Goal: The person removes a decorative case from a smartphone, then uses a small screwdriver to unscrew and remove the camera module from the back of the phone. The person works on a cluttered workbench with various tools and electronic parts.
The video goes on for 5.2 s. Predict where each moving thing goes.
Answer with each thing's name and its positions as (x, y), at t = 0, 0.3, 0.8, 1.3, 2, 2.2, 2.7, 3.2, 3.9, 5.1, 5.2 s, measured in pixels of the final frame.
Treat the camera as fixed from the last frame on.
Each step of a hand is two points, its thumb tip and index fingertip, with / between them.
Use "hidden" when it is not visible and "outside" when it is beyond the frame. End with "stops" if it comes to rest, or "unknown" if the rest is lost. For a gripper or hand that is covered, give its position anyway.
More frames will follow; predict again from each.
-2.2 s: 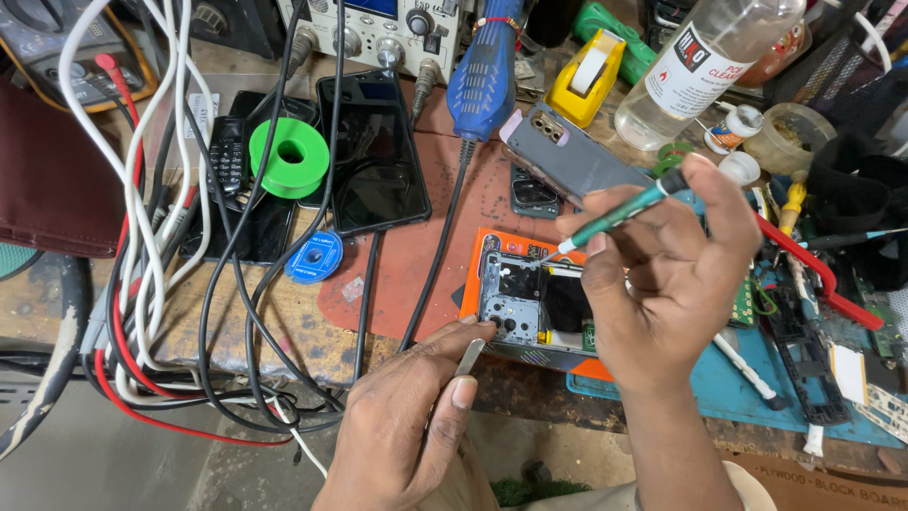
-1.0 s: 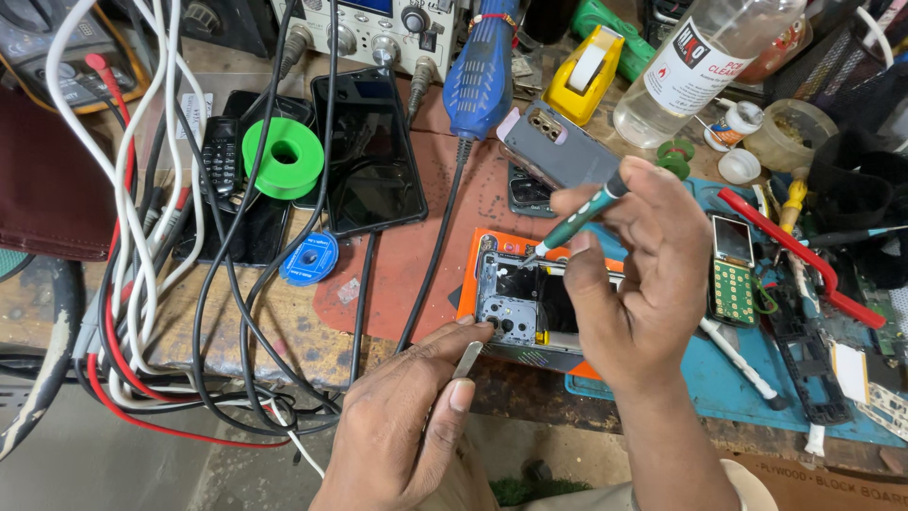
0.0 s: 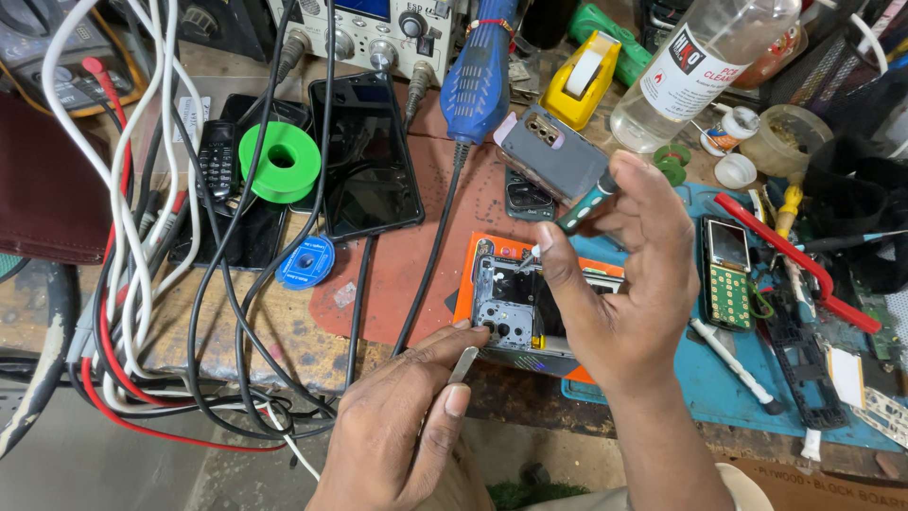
green precision screwdriver: (576, 216) (579, 218) (584, 218) (552, 226) (540, 225) (530, 227) (523, 227) (530, 225) (531, 224) (495, 233) (493, 233)
metal tweezers: (460, 373) (459, 373) (459, 373) (459, 373) (463, 370) (464, 370) (466, 370) (468, 366) (467, 368) (186, 331) (184, 332)
left hand: (459, 384)/(456, 380) (460, 386)/(455, 381) (460, 384)/(454, 386) (462, 386)/(460, 372) (464, 382)/(464, 367) (467, 382)/(463, 372) (465, 384)/(467, 358) (468, 382)/(467, 365) (466, 384)/(465, 364) (211, 351)/(255, 365) (215, 354)/(255, 367)
right hand: (554, 241)/(634, 174) (556, 235)/(632, 167) (554, 241)/(644, 170) (535, 259)/(612, 191) (524, 247)/(585, 172) (511, 255)/(569, 185) (489, 265)/(554, 184) (506, 253)/(566, 188) (510, 246)/(572, 177) (460, 277)/(519, 212) (461, 275)/(515, 211)

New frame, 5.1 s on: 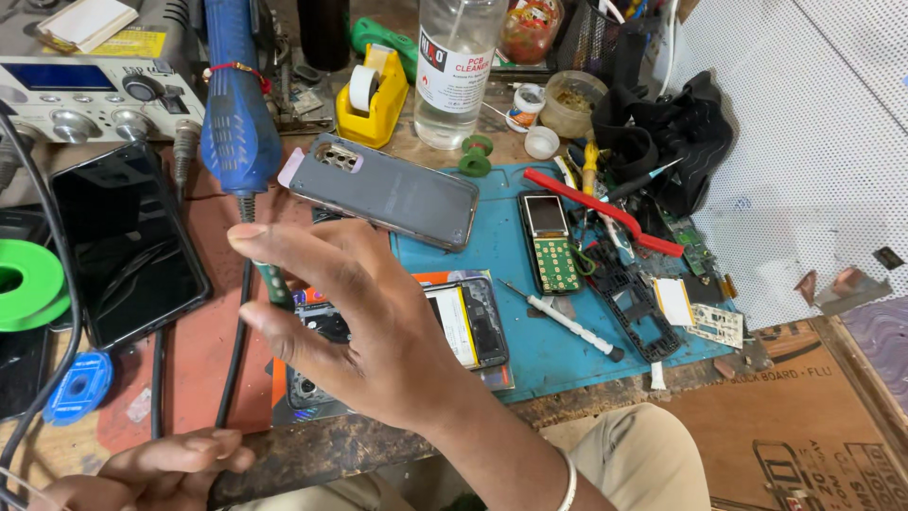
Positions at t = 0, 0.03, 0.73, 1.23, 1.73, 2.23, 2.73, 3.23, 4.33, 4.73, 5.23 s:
green precision screwdriver: (274, 281) (273, 281) (267, 291) (301, 261) (314, 260) (335, 273) (315, 287) (312, 279) (319, 283) (321, 278) (329, 272)
metal tweezers: (20, 483) (19, 485) (57, 497) (95, 509) (118, 503) (127, 503) (132, 498) (134, 498) (136, 505) (135, 500) (135, 497)
right hand: (263, 334)/(273, 256) (266, 331)/(273, 257) (251, 341)/(256, 256) (297, 298)/(309, 206) (309, 299)/(337, 187) (333, 316)/(379, 207) (313, 325)/(339, 227) (309, 314)/(332, 219) (321, 309)/(347, 216) (332, 304)/(352, 216) (329, 309)/(374, 202)

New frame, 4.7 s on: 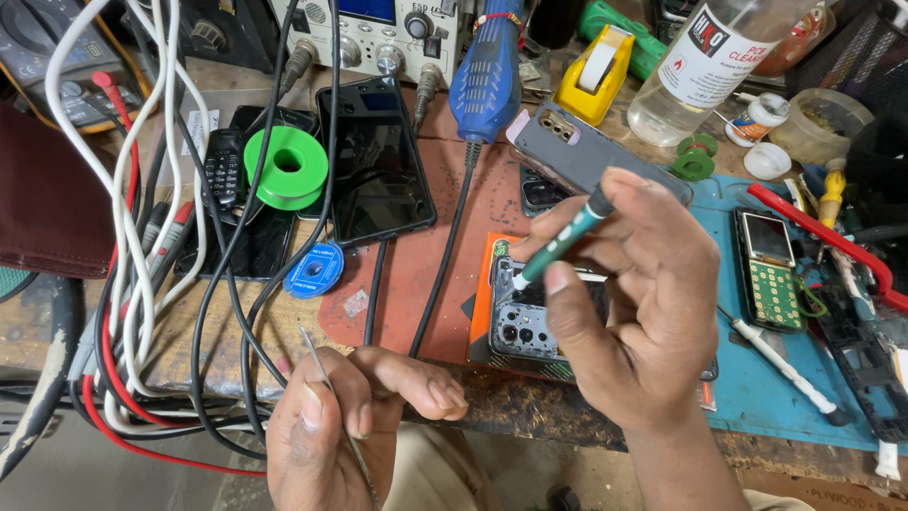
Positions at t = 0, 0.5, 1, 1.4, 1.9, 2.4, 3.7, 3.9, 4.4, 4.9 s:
green precision screwdriver: (559, 244) (565, 240) (590, 245) (587, 246) (586, 246) (590, 249) (587, 253) (583, 261) (582, 257) (581, 279)
metal tweezers: (333, 396) (335, 393) (335, 392) (336, 393) (336, 393) (340, 395) (349, 386) (342, 397) stops
right hand: (552, 273)/(625, 189) (545, 278)/(648, 180) (565, 283)/(668, 188) (566, 272)/(648, 180) (562, 280)/(648, 190) (568, 277)/(662, 194) (565, 280)/(661, 204) (560, 286)/(656, 207) (555, 291)/(652, 191) (559, 316)/(668, 213)

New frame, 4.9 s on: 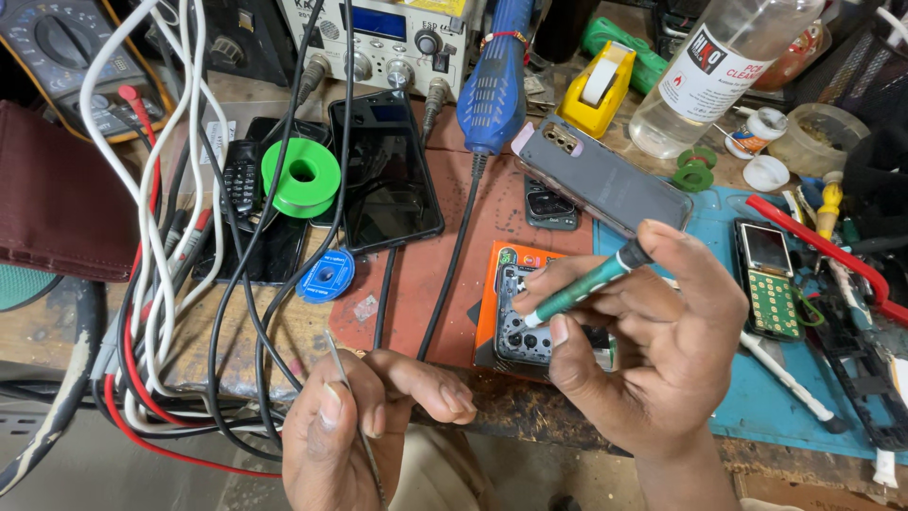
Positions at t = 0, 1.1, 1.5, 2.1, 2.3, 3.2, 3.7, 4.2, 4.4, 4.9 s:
green precision screwdriver: (583, 287) (554, 296) (557, 287) (555, 293) (547, 299) (567, 284) (585, 279) (833, 232) (830, 252) (788, 252)
metal tweezers: (350, 393) (438, 389) (438, 383) (427, 385) stops
left hand: (321, 393)/(372, 422) (434, 404)/(474, 401) (433, 399)/(474, 392) (427, 402)/(469, 388) (426, 404)/(468, 387) (420, 401)/(468, 388) (421, 404)/(470, 394) (417, 402)/(440, 427) stops
right hand: (562, 322)/(667, 224) (539, 327)/(613, 238) (527, 327)/(608, 232) (522, 335)/(608, 237) (525, 335)/(597, 242) (538, 325)/(626, 222) (560, 322)/(671, 218) (783, 271)/outside (782, 282)/outside (747, 277)/(884, 233)

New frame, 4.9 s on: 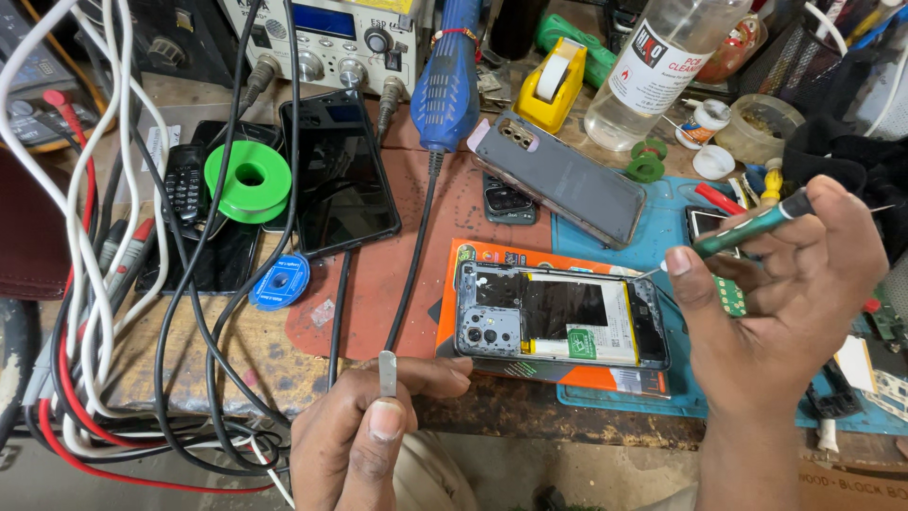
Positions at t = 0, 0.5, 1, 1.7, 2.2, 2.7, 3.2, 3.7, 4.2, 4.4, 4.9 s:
green precision screwdriver: (732, 237) (725, 233) (710, 233) (721, 232) (722, 236) (721, 235) (727, 239) (772, 240) (765, 244) (764, 247) (756, 246)
metal tweezers: (387, 385) (390, 376) (391, 374) (441, 375) (439, 376) (439, 377) (440, 377) (441, 377) stops
left hand: (380, 401)/(406, 423) (387, 391)/(426, 387) (390, 391)/(421, 390) (442, 388)/(447, 389) (441, 386)/(444, 395) (439, 387)/(444, 395) (443, 387)/(442, 402) (445, 389)/(444, 404) (447, 390)/(449, 403) stops
right hand: (697, 263)/(814, 215) (715, 254)/(812, 203) (677, 248)/(781, 200) (689, 262)/(793, 200) (687, 261)/(797, 210) (687, 264)/(798, 216) (686, 263)/(804, 217) (728, 273)/(867, 225) (730, 266)/(868, 212) (730, 264)/(871, 215) (727, 273)/(834, 239)

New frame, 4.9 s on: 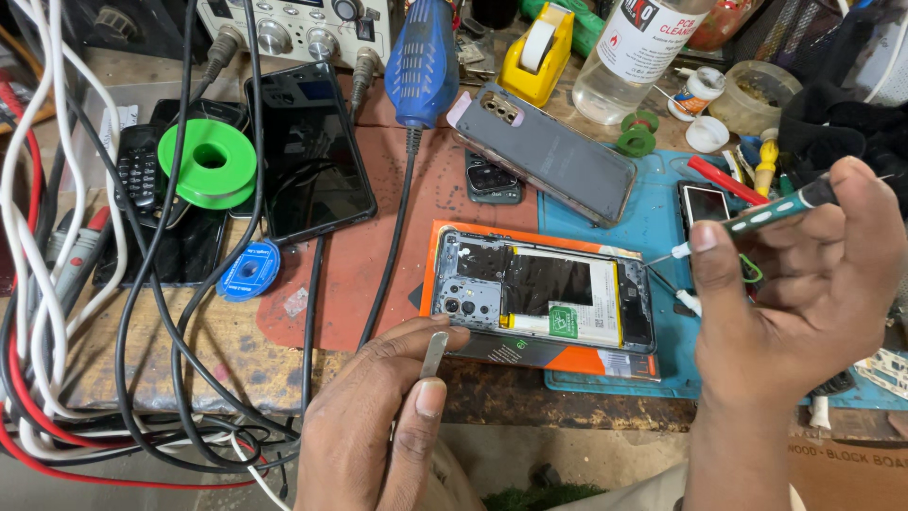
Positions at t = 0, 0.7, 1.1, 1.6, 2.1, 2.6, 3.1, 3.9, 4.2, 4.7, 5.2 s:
green precision screwdriver: (752, 220) (752, 219) (765, 227) (759, 215) (760, 224) (755, 228) (777, 229) (747, 237) (733, 236) (741, 230) (746, 228)
right hand: (721, 249)/(834, 210) (724, 250)/(844, 201) (744, 251)/(837, 204) (734, 257)/(850, 202) (750, 249)/(847, 211) (739, 248)/(857, 207) (727, 261)/(849, 225) (710, 264)/(830, 233) (705, 259)/(815, 222) (717, 256)/(822, 214) (719, 257)/(828, 215)

